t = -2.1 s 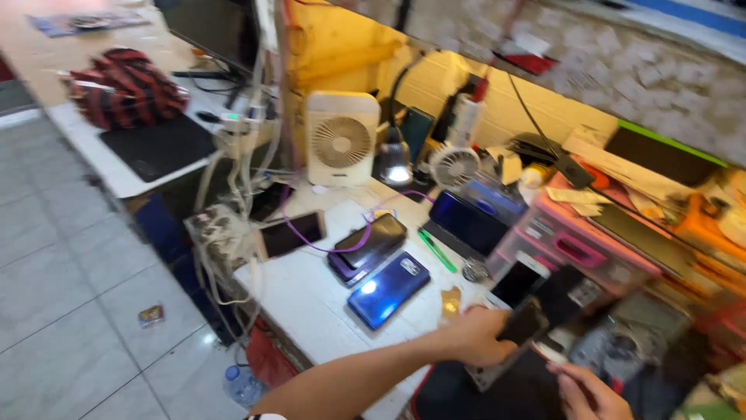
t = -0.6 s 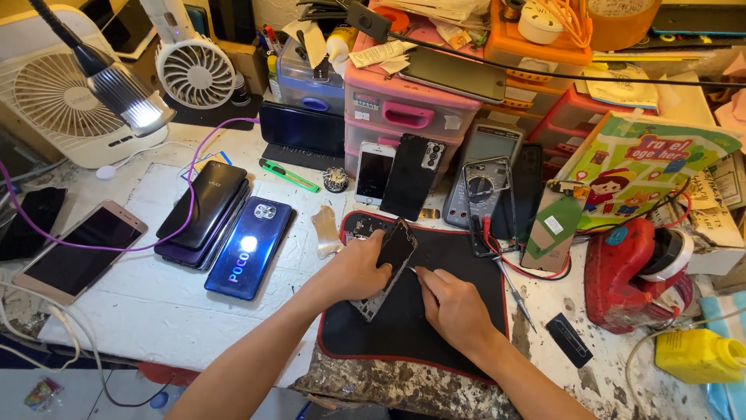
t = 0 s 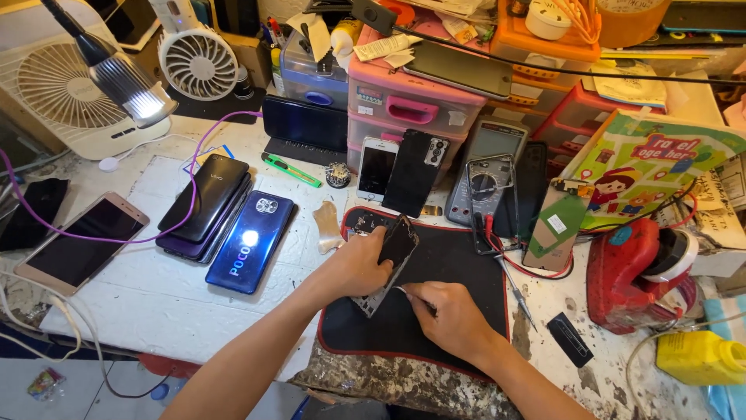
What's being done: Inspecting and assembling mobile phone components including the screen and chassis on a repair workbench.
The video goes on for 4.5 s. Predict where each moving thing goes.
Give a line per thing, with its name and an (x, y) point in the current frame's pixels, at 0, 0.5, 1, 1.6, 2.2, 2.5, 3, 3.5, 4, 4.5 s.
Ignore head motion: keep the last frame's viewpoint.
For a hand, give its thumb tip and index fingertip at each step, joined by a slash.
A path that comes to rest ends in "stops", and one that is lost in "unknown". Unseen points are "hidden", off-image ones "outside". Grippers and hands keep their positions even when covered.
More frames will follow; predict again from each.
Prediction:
thin metal pry tool: (407, 293) (399, 295) (399, 297) (407, 280) (409, 275) (423, 255) (412, 271) (409, 278) (418, 260) (419, 258)
left hand: (389, 260)/(381, 244) (389, 261)/(384, 245) (387, 262)/(383, 244) (389, 263)/(383, 251) (392, 261)/(383, 231) (392, 261)/(382, 225) (390, 261)/(381, 227) (391, 262)/(381, 226) (390, 261)/(382, 229) (391, 263)/(380, 234)
right hand: (407, 296)/(397, 290) (408, 305)/(397, 292) (406, 308)/(396, 294) (417, 292)/(407, 278) (418, 288)/(409, 273) (431, 266)/(423, 258) (420, 284)/(411, 274) (415, 289)/(410, 285) (426, 273)/(419, 262) (430, 269)/(419, 263)

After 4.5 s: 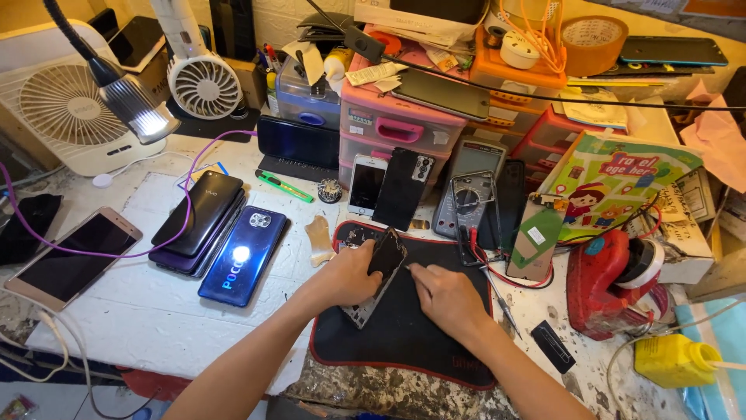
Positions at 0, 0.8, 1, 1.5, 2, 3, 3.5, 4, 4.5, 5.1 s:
opened phone chassis: (377, 276) (376, 277) (378, 279) (386, 279) (392, 272) (386, 238) (388, 239) (395, 255) (390, 251) (396, 256)
thin metal pry tool: (408, 267) (387, 302) (416, 275) (434, 282) (451, 283) (463, 258) (434, 252) (425, 258) stops
left hand: (381, 272)/(370, 245) (378, 273)/(370, 246) (383, 272)/(381, 264) (396, 274)/(398, 268) (401, 264)/(408, 251) (397, 241)/(377, 209) (396, 242)/(378, 209) (398, 251)/(389, 231) (392, 247)/(385, 236) (399, 253)/(397, 233)
right hand: (419, 278)/(407, 273) (393, 310)/(384, 299) (403, 286)/(401, 270) (415, 284)/(411, 281) (427, 281)/(426, 270) (453, 251)/(461, 261) (442, 258)/(419, 263) (429, 260)/(413, 255) (425, 266)/(414, 259) (424, 263)/(425, 261)

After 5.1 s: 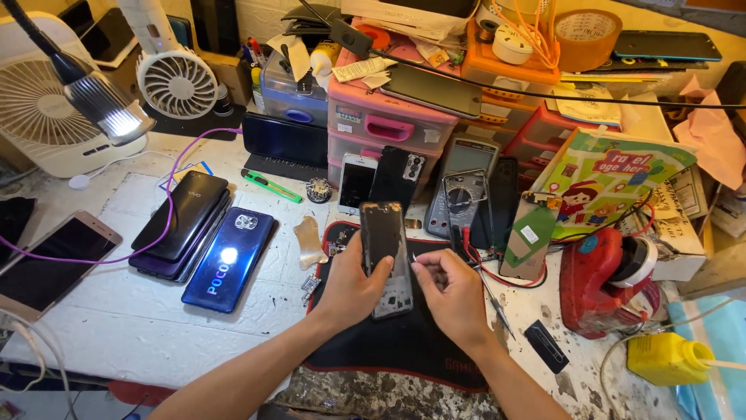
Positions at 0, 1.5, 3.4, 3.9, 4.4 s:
opened phone chassis: (386, 259) (407, 292) (376, 254) (355, 225) (359, 230)
thin metal pry tool: (416, 260) (445, 248) hidden (402, 264) (392, 276)
left hand: (389, 256)/(387, 235) (412, 292)/(418, 275) (370, 268)/(375, 243) (363, 243)/(350, 227) (365, 241)/(351, 222)
right hand: (415, 265)/(416, 263) (444, 253)/(440, 240) unknown

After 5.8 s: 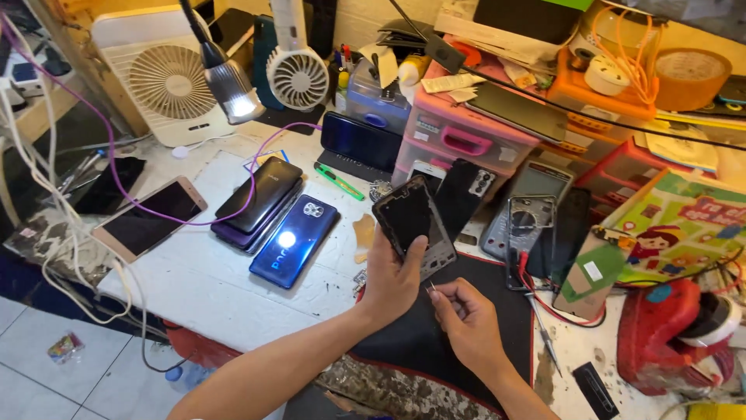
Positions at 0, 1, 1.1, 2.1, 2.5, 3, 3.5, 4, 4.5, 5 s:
opened phone chassis: (416, 229) (424, 241) (422, 240) (421, 241) (417, 242) (417, 242) (423, 246) (423, 244) (435, 262) (428, 251)
thin metal pry tool: (432, 287) (463, 270) (476, 265) (463, 282) stops
left hand: (421, 236)/(411, 211) (426, 243)/(416, 213) (427, 241)/(414, 212) (422, 234)/(416, 222) (418, 233)/(412, 225) (419, 233)/(413, 224) (424, 241)/(419, 228) (425, 242)/(420, 226) (438, 260)/(436, 246) (432, 254)/(429, 238)
right hand: (436, 293)/(432, 301) (468, 274)/(464, 272) (479, 270)/(474, 269) (467, 283)/(457, 282) (463, 284)/(458, 274) stops

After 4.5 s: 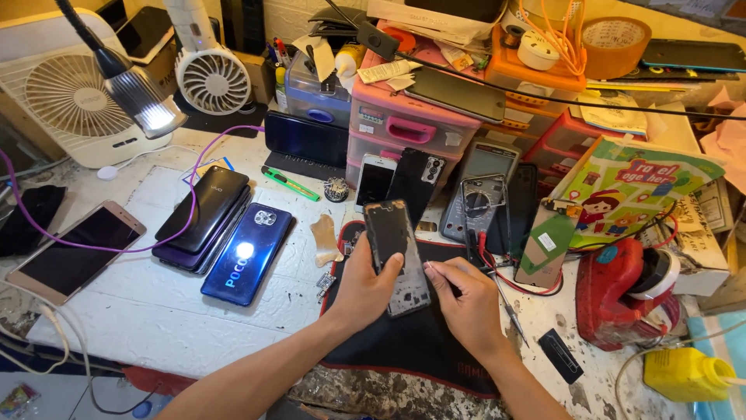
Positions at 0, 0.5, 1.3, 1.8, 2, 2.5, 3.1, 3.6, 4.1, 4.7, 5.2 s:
opened phone chassis: (396, 257) (388, 247) (405, 267) (397, 258) (424, 287) (429, 297) stops
thin metal pry tool: (429, 266) (426, 271) (432, 263) (428, 266) (458, 241) (469, 248) (461, 248) (467, 251) stops
left hand: (399, 254)/(396, 240) (392, 249)/(388, 233) (404, 262)/(400, 250) (402, 262)/(398, 248) (429, 288)/(428, 280) (434, 296)/(440, 267) (432, 300)/(427, 288) (434, 302)/(432, 287) (433, 299)/(440, 278) (430, 294)/(436, 264) (432, 295)/(438, 262)
right hand: (430, 272)/(424, 263) (427, 276)/(421, 267) (429, 271)/(425, 263) (429, 271)/(423, 266) (457, 246)/(454, 239) (469, 257)/(468, 242) (456, 256)/(462, 241) (466, 260)/(468, 246) (471, 265)/(472, 249) (471, 264)/(473, 244) (466, 266)/(469, 243)

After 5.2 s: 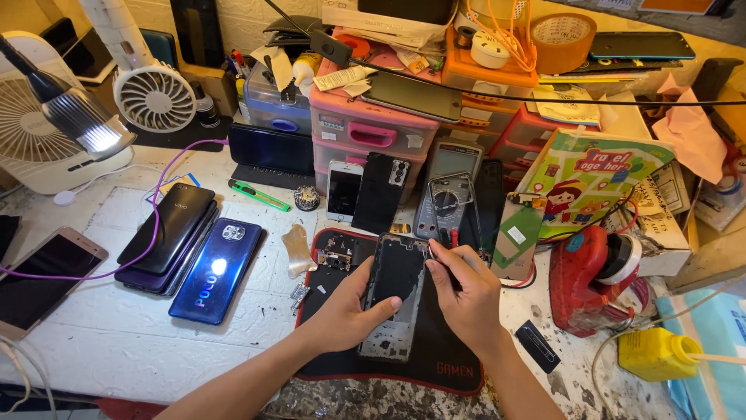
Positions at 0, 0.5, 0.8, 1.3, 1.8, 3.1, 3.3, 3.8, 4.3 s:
left hand: (398, 296)/(404, 262) (402, 303)/(393, 278) (401, 304)/(385, 271) (401, 302)/(395, 290) (400, 302)/(389, 284) (398, 306)/(377, 266) (400, 306)/(377, 264) (401, 306)/(394, 288) (401, 303)/(395, 287)
right hand: (431, 263)/(433, 240) (423, 261)/(427, 243) (423, 260)/(426, 243) (425, 256)/(422, 246) (420, 258)/(418, 239) (420, 260)/(418, 238) (420, 261)/(425, 238) (422, 258)/(420, 267) (422, 258)/(418, 260)

